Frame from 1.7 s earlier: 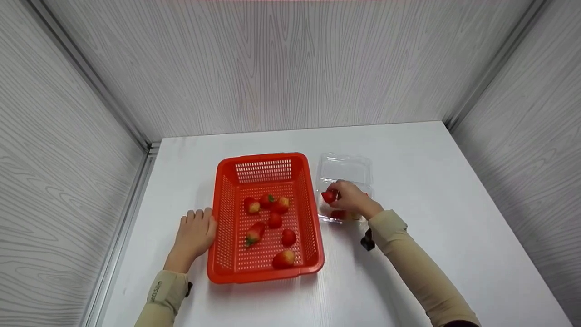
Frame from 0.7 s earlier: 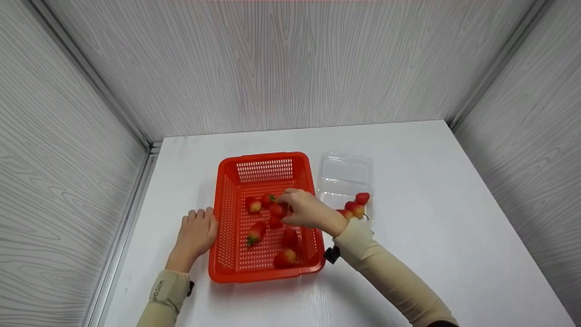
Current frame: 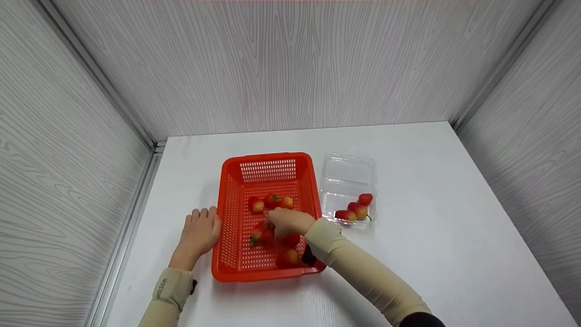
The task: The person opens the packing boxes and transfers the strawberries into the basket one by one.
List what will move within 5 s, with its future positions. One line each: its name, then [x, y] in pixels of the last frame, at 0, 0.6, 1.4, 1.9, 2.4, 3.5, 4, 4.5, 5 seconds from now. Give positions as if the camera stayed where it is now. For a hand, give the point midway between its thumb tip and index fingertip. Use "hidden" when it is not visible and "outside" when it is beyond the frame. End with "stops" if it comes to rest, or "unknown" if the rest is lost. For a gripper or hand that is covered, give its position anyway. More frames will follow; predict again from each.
round red strawberry: [270, 223] [269, 237] stops
red and yellow strawberry: [358, 210] [358, 210] [358, 210] [358, 210] [358, 210] [359, 211] [359, 205] [350, 189] [318, 177]
right hand: [268, 231] [267, 237] [269, 219] [309, 189] [344, 194] [351, 209] [352, 203] [345, 186] [313, 175]

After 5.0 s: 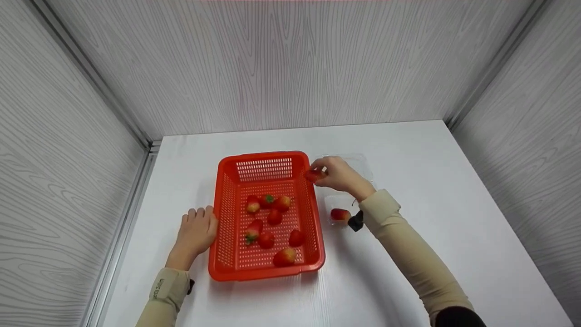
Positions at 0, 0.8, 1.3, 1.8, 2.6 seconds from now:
red and yellow strawberry: [314, 175] [278, 175] [275, 189] stops
right hand: [309, 173] [273, 173] [273, 184] [274, 186] [271, 169]

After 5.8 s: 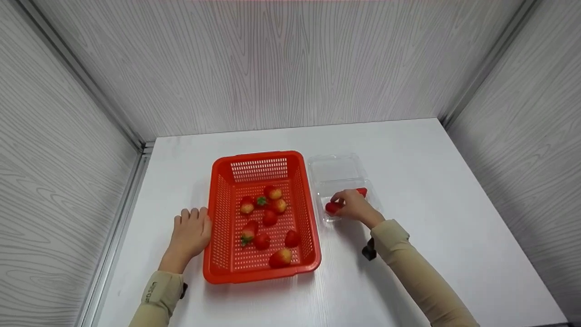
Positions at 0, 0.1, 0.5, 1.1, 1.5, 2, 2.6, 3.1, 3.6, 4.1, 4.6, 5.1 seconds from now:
red and yellow strawberry: [333, 207] [333, 203] [328, 184] [299, 185] [280, 206] [279, 220] [280, 228] stops
right hand: [328, 203] [328, 200] [324, 182] [295, 183] [277, 201] [278, 218] [277, 218] [274, 211] [306, 162] [350, 168] [352, 184] [350, 193]

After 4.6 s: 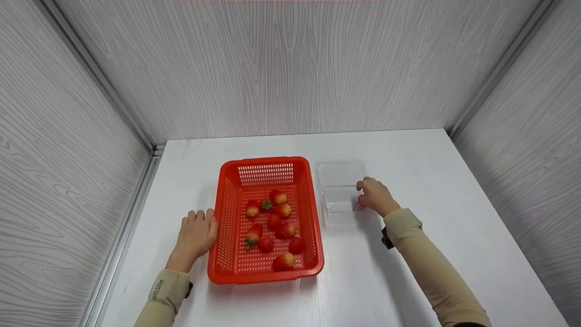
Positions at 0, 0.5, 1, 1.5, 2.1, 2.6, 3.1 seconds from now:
small red strawberry with thin stem: [361, 202] [358, 206] [357, 208] [355, 204] [355, 192] [341, 169] [300, 168]
right hand: [356, 191] [355, 200] [353, 201] [349, 200] [349, 188] [335, 166] [294, 168]

